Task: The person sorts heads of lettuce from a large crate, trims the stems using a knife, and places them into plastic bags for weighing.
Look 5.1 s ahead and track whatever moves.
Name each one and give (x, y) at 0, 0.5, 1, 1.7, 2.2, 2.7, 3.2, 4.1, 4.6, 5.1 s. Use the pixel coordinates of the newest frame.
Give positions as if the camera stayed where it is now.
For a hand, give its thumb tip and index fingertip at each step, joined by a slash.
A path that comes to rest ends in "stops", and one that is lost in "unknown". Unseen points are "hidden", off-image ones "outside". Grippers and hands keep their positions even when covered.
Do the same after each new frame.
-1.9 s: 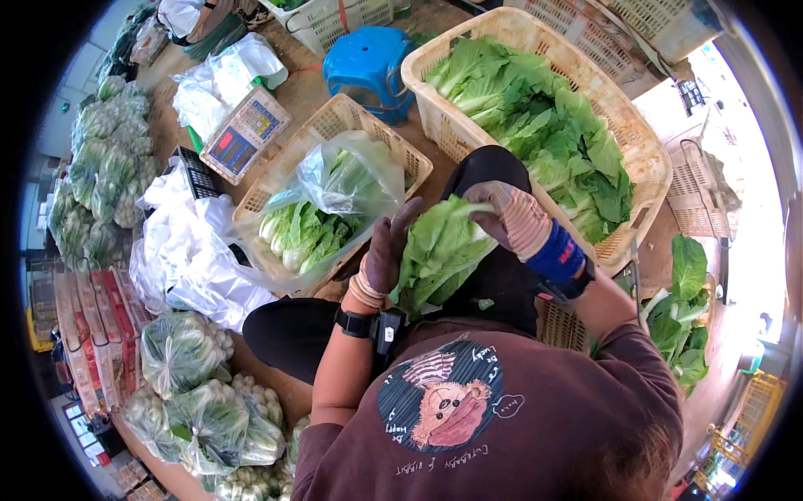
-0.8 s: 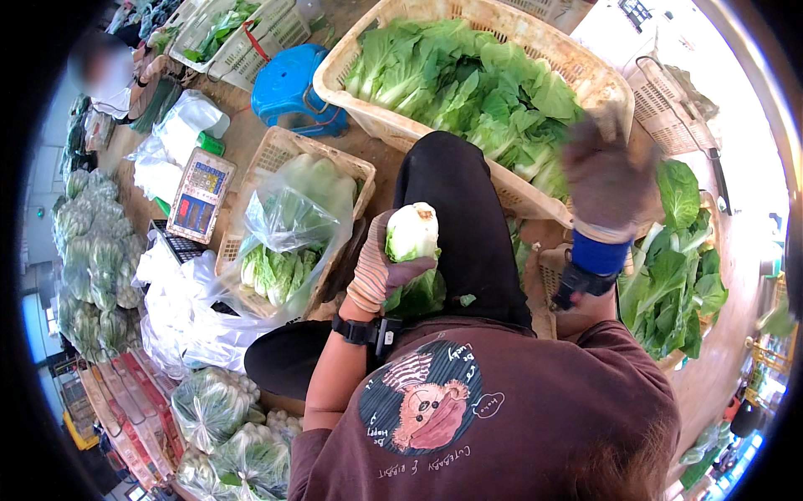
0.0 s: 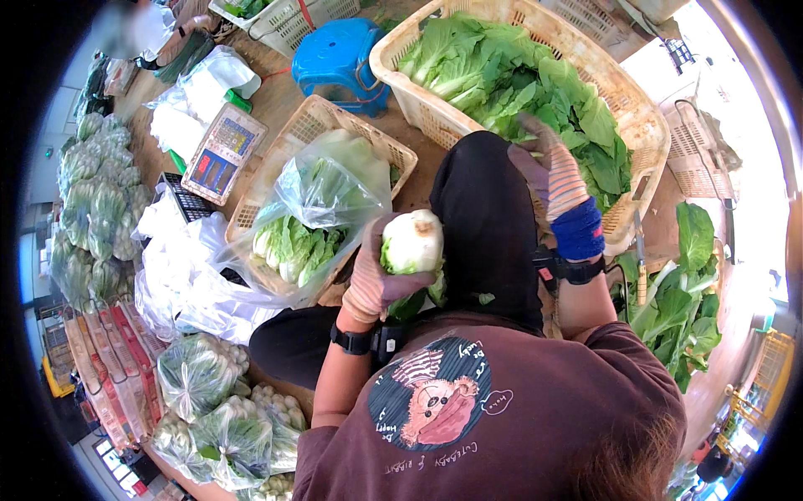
pale-stemmed lettuce head: (413, 254) (369, 264) (376, 256) (375, 258) (380, 281) (351, 298) (404, 278) (431, 286) (440, 301) (335, 293)
broad leafy lettuce head: (449, 58) (449, 58) (442, 56) (500, 48) (515, 119) (496, 175) (431, 208) (463, 224) (486, 214) (521, 188)
broad green lettuce leaf: hidden hidden hidden hidden hidden hidden (488, 267) (689, 260) hidden hidden
left hand: (431, 278)/(396, 218) (313, 281)/(335, 247) (338, 266)/(340, 233) (334, 272)/(336, 232) (355, 306)/(358, 237) (288, 283)/(321, 230) (414, 312)/(417, 224) (430, 328)/(450, 244) (432, 344)/(444, 263) (262, 317)/(283, 268)
right hand: (518, 143)/(516, 139) (447, 93)/(435, 81) (437, 86)/(435, 87) (525, 87)/(503, 44) (604, 123)/(558, 48) (548, 91)/(477, 73) (445, 210)/(424, 152) (728, 196)/(734, 156) (522, 241)/(502, 139) (651, 193)/(597, 88)

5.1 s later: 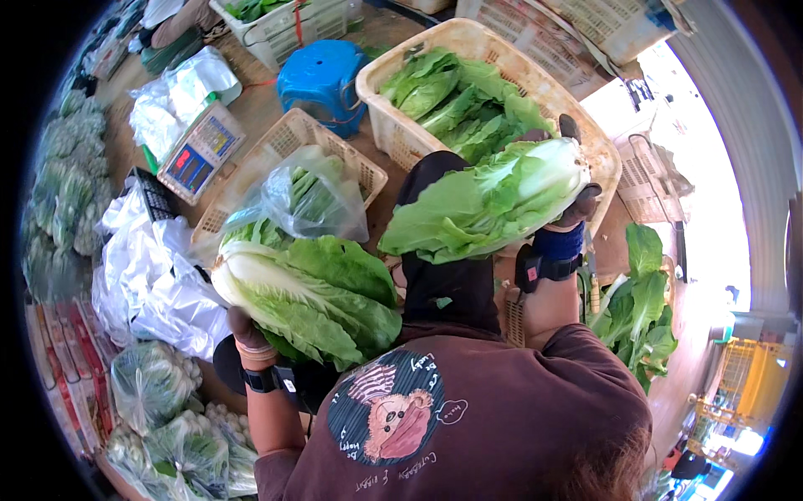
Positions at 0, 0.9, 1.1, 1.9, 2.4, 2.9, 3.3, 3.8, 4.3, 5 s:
pale-stemmed lettuce head: (307, 294) (382, 283) (397, 283) (407, 287) (401, 288) (348, 369) (332, 367) (277, 366) (277, 266) hidden
broad leafy lettuce head: (489, 200) (450, 189) (449, 191) (460, 197) (439, 202) (329, 278) (285, 302) (245, 303) (262, 214) hidden
clear plastic bag of lettuce: (295, 207) (295, 207) (295, 207) (295, 207) (295, 207) (295, 207) (295, 207) (266, 226) (305, 197) (295, 192)
left hand: (235, 311)/(256, 267) (378, 278)/(387, 209) (406, 281)/(406, 210) (421, 273)/(417, 213) (415, 324)/(399, 248) (353, 420)/(354, 338) (341, 399)/(333, 333) (228, 394)/(235, 350) (284, 279)/(281, 227) (321, 187)/(310, 164)
right hand: (601, 199)/(560, 118) (515, 204)/(512, 175) (510, 204)/(507, 184) (670, 255)/(662, 204) (505, 198)/(512, 167) (365, 317)/(298, 229) (304, 315)/(247, 251) (297, 225)/(288, 197) (325, 141)/(303, 140) (288, 178)/(268, 173)

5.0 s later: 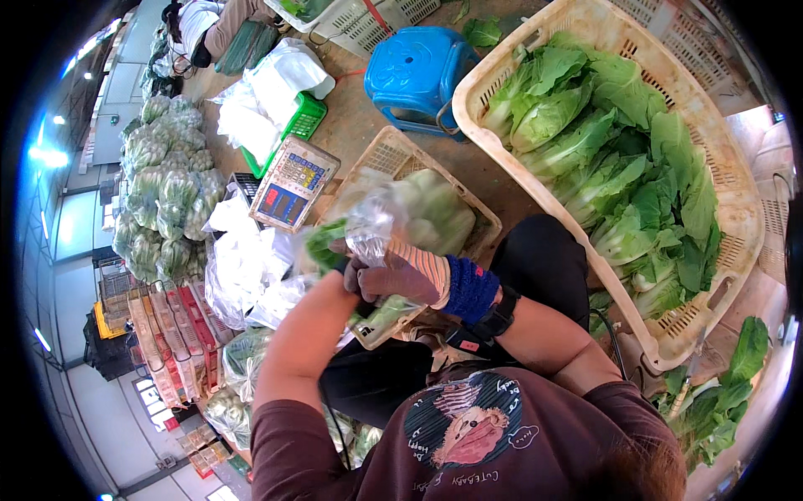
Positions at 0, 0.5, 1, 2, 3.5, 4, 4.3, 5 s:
compact lettuce head: (550, 113) (550, 113) (550, 113) (550, 113) (550, 113) (531, 109) (571, 107) (453, 311)
clear plastic bag of lettuce: (395, 229) (397, 229) (403, 229) (383, 253) (397, 248) (391, 261) stops
left hand: (419, 236)/(407, 204) (443, 223)/(425, 193) (414, 203)/(389, 183) (353, 263)/(338, 249) (394, 297)/(389, 281) (374, 306)/(359, 296) (427, 314)/(384, 305) (408, 274)/(407, 237)
right hand: (362, 289)/(344, 269) (361, 291)/(346, 280) (357, 297)/(348, 288) (391, 206)/(367, 220) (499, 144)/(494, 137) (536, 130)/(513, 109) (571, 138)/(567, 78) (557, 165)/(540, 148)

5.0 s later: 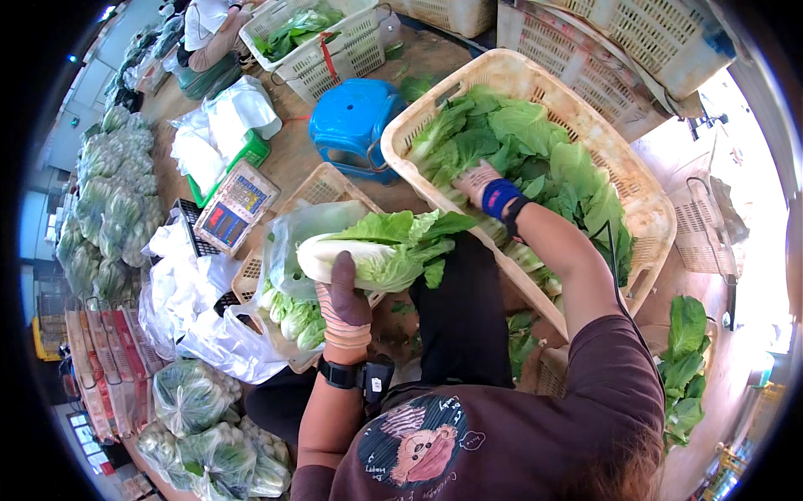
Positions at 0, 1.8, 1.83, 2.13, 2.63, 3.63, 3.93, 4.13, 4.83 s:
compact lettuce head: (380, 253) outside outside outside outside outside (542, 444) (497, 442) (341, 468)
long lettuce head: (492, 188) (519, 457) (523, 461) (536, 427) (579, 443) (587, 482) (561, 355) (516, 336) (355, 361)
wooden-handled knife: (628, 362) (628, 362) (628, 362) (628, 362) (659, 358) (629, 417) (615, 351) (609, 348) (530, 477)
left hand: (342, 259)/(341, 236) (469, 449)/(502, 420) (479, 453)/(509, 425) (492, 426)/(520, 394) (520, 472)/(558, 429) outside/(568, 490) (467, 366)/(536, 308) (396, 366)/(461, 288) (386, 430)/(322, 332)
right hand: (473, 196)/(458, 182) (574, 452)/(570, 433) (582, 461)/(581, 440) (676, 425)/(681, 421) (643, 374)/(641, 364) (614, 426)/(619, 420) (607, 362)/(614, 354) (605, 358)/(616, 348) (397, 434)/(375, 343)

